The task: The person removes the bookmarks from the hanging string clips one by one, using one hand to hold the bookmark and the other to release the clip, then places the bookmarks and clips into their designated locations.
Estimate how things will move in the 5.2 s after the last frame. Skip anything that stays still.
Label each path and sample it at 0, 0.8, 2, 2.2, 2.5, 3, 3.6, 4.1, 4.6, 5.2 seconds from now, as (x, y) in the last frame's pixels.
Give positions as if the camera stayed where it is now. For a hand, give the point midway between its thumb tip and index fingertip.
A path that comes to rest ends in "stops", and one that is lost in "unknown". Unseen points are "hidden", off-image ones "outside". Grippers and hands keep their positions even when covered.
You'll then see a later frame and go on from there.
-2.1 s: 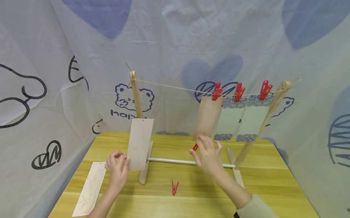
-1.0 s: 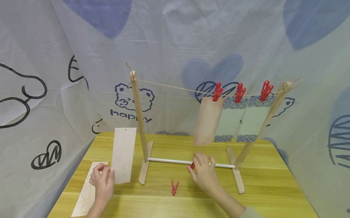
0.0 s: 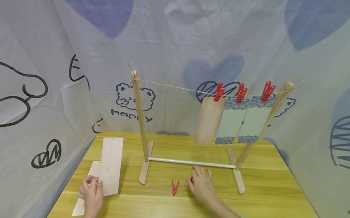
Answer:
pale cream bookmark: (111, 166) (108, 175) (99, 180) (99, 182) (99, 183) stops
red clothespin: (191, 180) (189, 185) (184, 194) (184, 194) hidden hidden hidden hidden hidden hidden
left hand: (103, 176) (98, 183) (90, 188) (89, 188) stops

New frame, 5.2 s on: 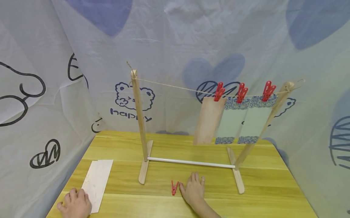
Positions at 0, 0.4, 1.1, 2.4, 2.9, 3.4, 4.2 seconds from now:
left hand: (87, 191) (88, 190) (100, 179) (135, 154) (146, 148) (154, 141) (167, 132)
right hand: (184, 177) (184, 176) (188, 173) (207, 153) (216, 139) (223, 125) (227, 105)

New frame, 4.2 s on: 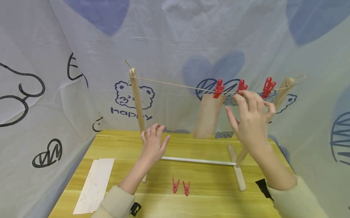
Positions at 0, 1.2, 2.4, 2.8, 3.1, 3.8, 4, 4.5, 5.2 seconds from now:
tan bookmark: (208, 117) (208, 117) (208, 117) (208, 117) (210, 118) (209, 121) (208, 127) (206, 122) (203, 118)
left hand: (167, 130) (190, 127) (195, 130) (195, 131) (194, 130) (193, 130) (192, 130) (188, 128) (183, 126)
right hand: (227, 102) (218, 86) (215, 85) (215, 85) unknown

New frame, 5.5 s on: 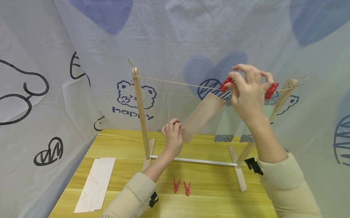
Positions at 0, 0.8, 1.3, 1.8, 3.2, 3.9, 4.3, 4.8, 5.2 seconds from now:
tan bookmark: (202, 117) (190, 118) (184, 119) (176, 124) (149, 138) (135, 146) (127, 151) (121, 159) (118, 165)
red clothespin: (226, 85) (228, 95) (228, 104) (225, 114) (217, 137) (213, 149) (211, 155) (210, 164) (208, 172)
left hand: (182, 126) (171, 129) (166, 131) (159, 135) (135, 148) (122, 158) (116, 163) (111, 169) (109, 173)
right hand: (224, 79) (228, 90) (225, 100) (223, 110) (214, 134) (209, 145) (207, 150) (206, 158) (204, 166)

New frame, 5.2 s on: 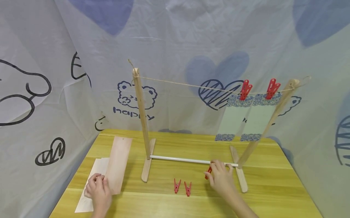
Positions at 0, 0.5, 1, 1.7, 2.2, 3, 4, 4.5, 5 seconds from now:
tan bookmark: (118, 165) (115, 171) (114, 177) (110, 179) (109, 180) stops
red clothespin: (208, 173) (205, 182) (203, 189) (201, 193) (200, 193) (199, 195) hidden hidden hidden
left hand: (108, 173) (106, 179) (105, 182) (101, 185) (100, 186) (97, 189) stops
right hand: (204, 166) (201, 173) (200, 178) (198, 180) (198, 181) (198, 181) (196, 179) stops

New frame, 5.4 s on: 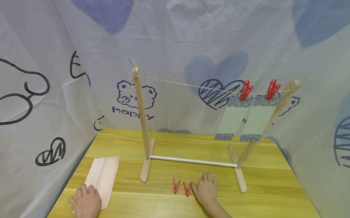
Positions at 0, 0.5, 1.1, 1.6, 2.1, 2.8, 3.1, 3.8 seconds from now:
left hand: (96, 189) (96, 189) (97, 186) (108, 173) (125, 163) (154, 151) (162, 145) (175, 136)
right hand: (194, 179) (194, 179) (196, 174) (197, 170) (203, 163) (216, 148) (220, 143) (231, 128)

